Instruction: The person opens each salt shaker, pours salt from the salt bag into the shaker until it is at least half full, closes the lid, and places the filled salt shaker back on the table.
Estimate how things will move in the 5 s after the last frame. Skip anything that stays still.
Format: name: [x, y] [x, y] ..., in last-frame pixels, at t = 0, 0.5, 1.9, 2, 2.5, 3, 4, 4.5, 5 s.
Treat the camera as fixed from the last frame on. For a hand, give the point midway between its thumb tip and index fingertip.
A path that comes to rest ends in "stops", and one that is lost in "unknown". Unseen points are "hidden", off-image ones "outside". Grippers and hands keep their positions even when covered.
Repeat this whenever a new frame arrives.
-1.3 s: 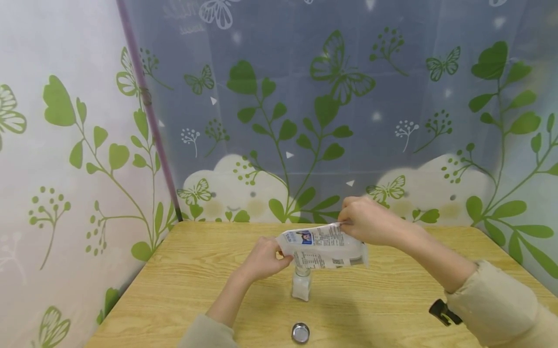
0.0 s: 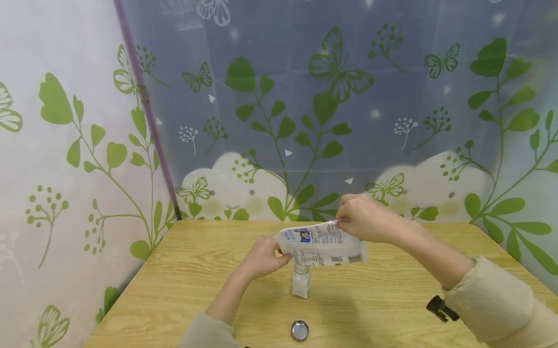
white printed salt bag: [323, 245] [324, 244] [324, 244] [324, 245] [329, 247] [333, 250] [339, 257] [341, 258] [342, 260]
left hand: [293, 247] [293, 247] [293, 247] [293, 247] [295, 248] [292, 250] [298, 246] [301, 245] [305, 245]
right hand: [335, 223] [337, 223] [336, 224] [337, 224] [345, 227] [352, 232] [362, 245] [366, 248] [366, 253]

